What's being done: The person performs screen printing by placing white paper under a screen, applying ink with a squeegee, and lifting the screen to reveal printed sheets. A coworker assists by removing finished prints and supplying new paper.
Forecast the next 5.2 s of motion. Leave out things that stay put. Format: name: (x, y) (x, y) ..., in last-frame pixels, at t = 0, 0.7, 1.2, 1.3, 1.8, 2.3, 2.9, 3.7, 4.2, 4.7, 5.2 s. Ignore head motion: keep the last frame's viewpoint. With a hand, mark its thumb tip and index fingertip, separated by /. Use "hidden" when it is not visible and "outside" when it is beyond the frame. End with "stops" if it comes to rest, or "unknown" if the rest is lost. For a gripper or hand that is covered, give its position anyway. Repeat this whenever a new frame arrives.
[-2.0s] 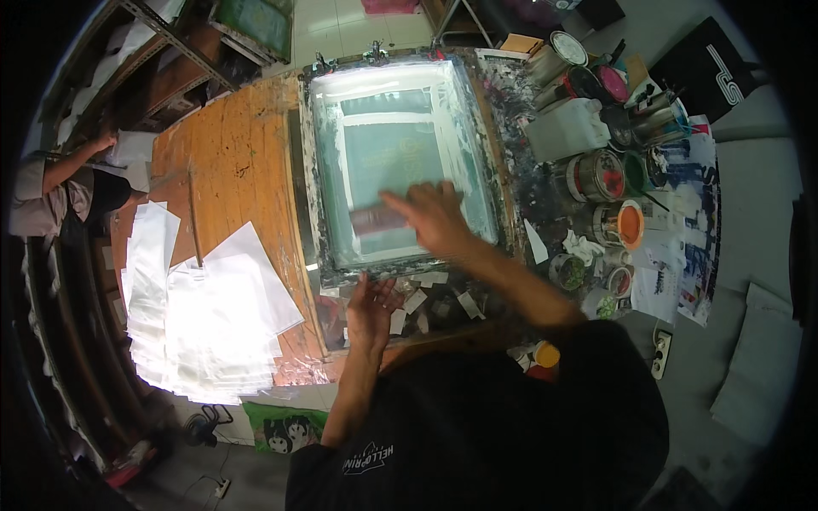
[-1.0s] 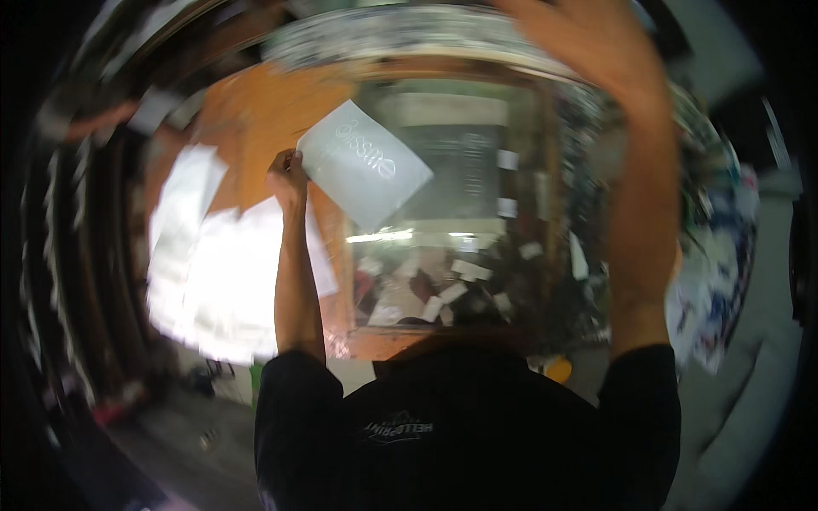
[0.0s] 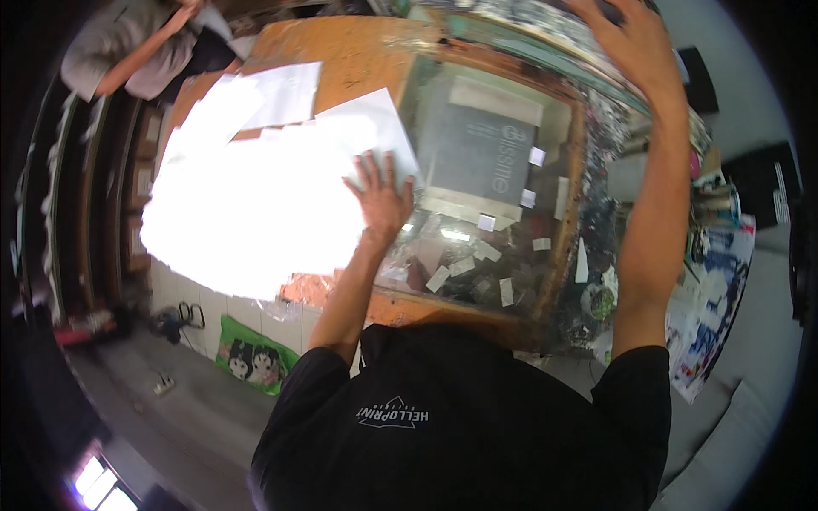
squeegee: hidden outside (504, 142) (512, 109) (489, 162) (502, 198) outside outside outside (526, 148) (483, 185)
hinged screen printing frame: (550, 38) (565, 50) (501, 145) (494, 143) (493, 142) (520, 140) (563, 54) (542, 49) (576, 43) (551, 128) (495, 140)
white sheet: (373, 143) (507, 156) hidden hidden hidden hidden (488, 159) outside stops
white sheet: hidden hidden hidden hidden hidden hidden hidden (444, 144) (498, 157) (505, 183) (505, 183)
left hand: (407, 179)/(388, 154) (488, 210)/(484, 181) (425, 221)/(433, 218) (427, 221)/(431, 221) (425, 229)/(433, 224) (428, 220)/(434, 216) (474, 108)/(468, 100) (475, 189)/(475, 160) (483, 210)/(478, 181) (464, 209)/(453, 175) (429, 217)/(432, 225)
right hand: outside (597, 10)/(592, 28) (517, 156)/(508, 136) (520, 119)/(510, 103) (497, 174)/(484, 159) (490, 208)/(497, 185) outside/(586, 38) outside/(564, 5) outside/(592, 9) (496, 143)/(519, 122) (489, 190)/(484, 159)

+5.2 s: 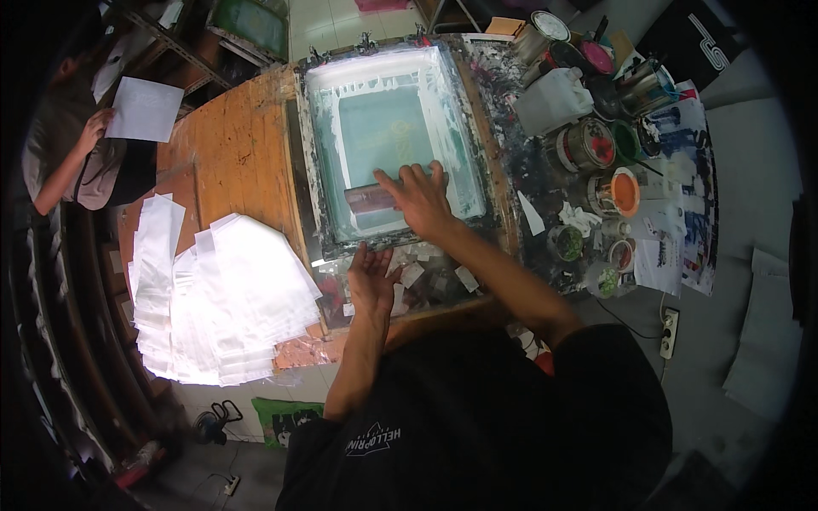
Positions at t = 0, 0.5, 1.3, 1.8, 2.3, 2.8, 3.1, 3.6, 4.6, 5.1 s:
squeegee: (391, 194) (376, 91) (319, 71) hidden hidden hidden hidden hidden (379, 120) (378, 77)
hinged screen printing frame: (390, 143) (388, 148) (315, 108) (363, 40) (367, 39) (367, 17) (334, 31) (355, 42) (400, 112) (388, 151)
white sheet: (383, 197) (383, 197) (383, 197) (383, 197) (383, 197) (387, 139) (230, 187) (173, 68) stops
white sheet: hidden hidden (256, 272) (258, 262) (259, 243) (259, 243) (297, 212) (364, 162) (403, 199) hidden
left hand: (360, 247)/(372, 249) (359, 247)/(373, 249) (287, 244)/(245, 239) (311, 249)/(276, 232) (339, 193)/(316, 173) (354, 122)/(351, 121) (191, 227)/(176, 233) (399, 197)/(381, 172) (396, 229)/(370, 198) (366, 257)/(377, 254)
right hand: (401, 196)/(380, 171) (379, 101)/(363, 78) (303, 74)/(316, 27) outside outside outside outside outside (352, 121)/(366, 76) (386, 83)/(371, 76)

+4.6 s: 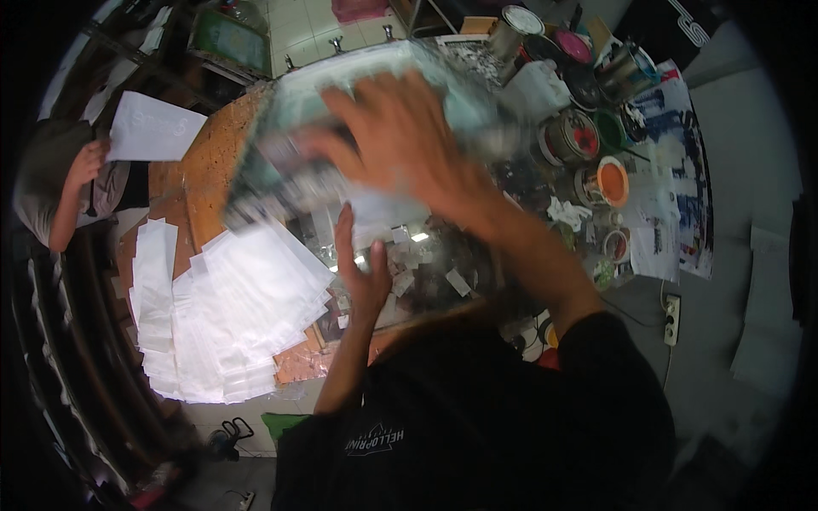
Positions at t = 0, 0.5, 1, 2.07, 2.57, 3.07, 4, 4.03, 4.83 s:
squeegee: (345, 138) (353, 89) (376, 191) (243, 50) (234, 51) (224, 53) (377, 217) (375, 214) (355, 100)
hinged screen printing frame: (364, 128) (369, 162) (370, 158) (322, 75) (303, 58) (303, 65) (374, 161) stops
white sheet: (383, 211) hidden hidden (377, 170) (99, 186) stops
white sheet: hidden hidden hidden hidden (236, 278) (384, 147) hidden hidden hidden
left hand: (379, 241)/(351, 212) (355, 270)/(366, 266) (352, 270)/(366, 261) (328, 150)/(325, 144) (277, 273)/(253, 264) (400, 192)/(384, 169) (347, 269)/(359, 263) stops
right hand: (319, 142)/(328, 96) (362, 95)/(347, 89) (385, 202)/(372, 193) (262, 28)/(329, 35) (260, 13)/(336, 5) (245, 31)/(292, 26) (377, 220)/(364, 193) (380, 220)/(364, 194) (359, 112)/(339, 91)

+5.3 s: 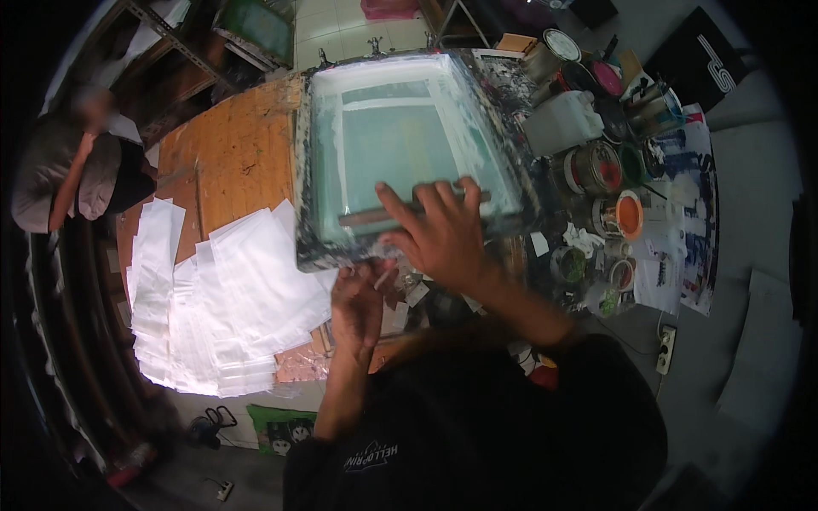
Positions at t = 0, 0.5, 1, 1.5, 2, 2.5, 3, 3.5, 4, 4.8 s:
squeegee: (409, 208) (350, 23) (321, 20) (289, 19) (311, 15) (397, 122) (398, 187) (407, 233) (348, 38) (322, 22)
hinged screen printing frame: (403, 153) (387, 76) (359, 40) (354, 62) (376, 61) (398, 167) (394, 162) (405, 164) (401, 86) (362, 75)
white sheet: hidden (407, 165) (140, 101) stops
white sheet: hidden hidden (259, 281) (405, 165) (430, 174) hidden hidden hidden (403, 180) (96, 144)
left hand: (356, 270)/(363, 264) (356, 146)/(353, 138) (248, 269)/(219, 272) (424, 201)/(407, 174) (415, 230)/(406, 204) (363, 272)/(372, 266) (357, 276)/(372, 270) (355, 277)/(359, 272) (343, 147)/(341, 137) (394, 225)/(377, 201)
right hand: (391, 231)/(385, 186) (353, 17)/(380, 11) outside (346, 3)/(363, 12) (361, 7)/(386, 24) (405, 135)/(390, 121) (405, 198)/(387, 185) (396, 247)/(398, 223) (341, 32)/(399, 46) (326, 15)/(398, 25)

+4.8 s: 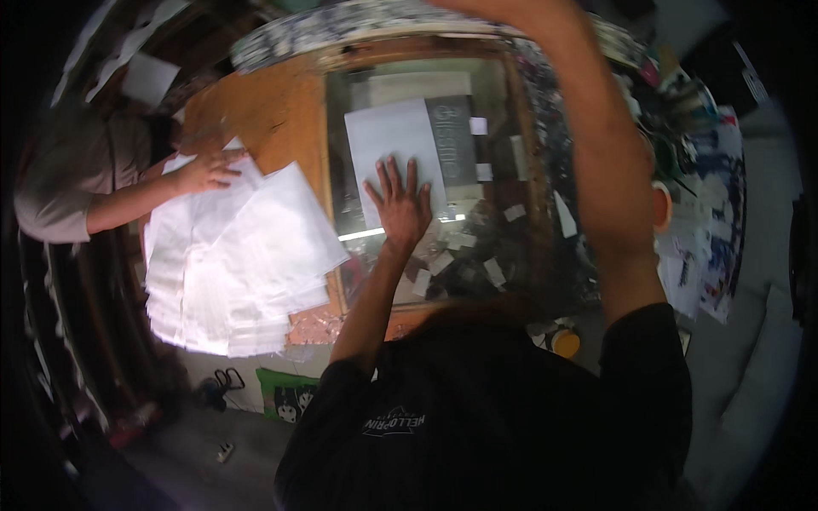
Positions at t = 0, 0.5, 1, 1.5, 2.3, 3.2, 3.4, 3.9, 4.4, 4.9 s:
squeegee: outside outside (447, 169) (437, 175) (444, 183) hidden hidden outside outside (436, 82)
hinged screen printing frame: (422, 23) (437, 8) (459, 121) (439, 125) (442, 122) outside outside (454, 9) (441, 18) (435, 128)
white sheet: (395, 162) (470, 132) hidden hidden hidden (376, 131) (240, 161) stops
white sheet: hidden hidden hidden hidden hidden hidden hidden (478, 125) (496, 131) hidden
left hand: (430, 189)/(415, 163) (445, 198)/(436, 172) (391, 228)/(393, 204) (393, 224)/(403, 225) (394, 230)/(406, 231) (303, 133)/(300, 132) (250, 222)/(227, 223) (461, 180)/(452, 152) (449, 198)/(442, 173) (399, 229)/(405, 224)
right hand: outside outside (426, 173)/(428, 142) (445, 179)/(426, 152) (445, 190)/(428, 157) outside outside outside outside (449, 92)/(438, 82)

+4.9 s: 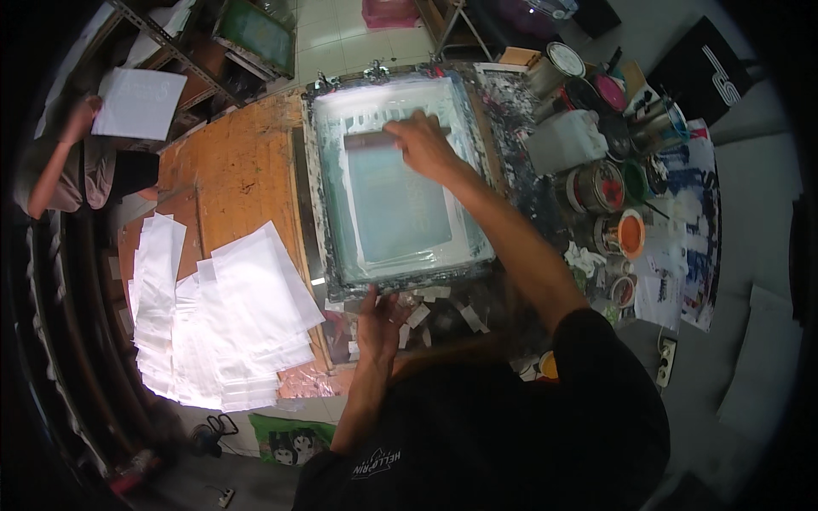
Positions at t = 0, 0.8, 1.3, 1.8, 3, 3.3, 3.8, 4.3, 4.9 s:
squeegee: (395, 137) (412, 264) (418, 217) (315, 64) (311, 47) (298, 62) (409, 240) (396, 189) (410, 245)
hinged screen printing frame: (397, 183) (401, 183) (425, 174) (406, 115) (385, 90) (387, 107) (402, 183) stops
white sheet: hidden hidden hidden (423, 189) (138, 188) stops
left hand: (372, 289)/(377, 281) (369, 291)/(377, 284) (335, 268)/(347, 253) (352, 165)/(354, 160) (417, 250)/(405, 226) (411, 253)/(398, 227) (364, 286)/(372, 283) (361, 285)/(376, 281) (368, 293)/(378, 291)
right hand: (408, 145)/(396, 136) (420, 274)/(403, 259) (364, 233)/(401, 191) (347, 44)/(416, 71) (351, 22)/(369, 17) (328, 62)/(360, 48) (415, 248)/(396, 220) (401, 193)/(381, 167) (412, 248)/(390, 221)

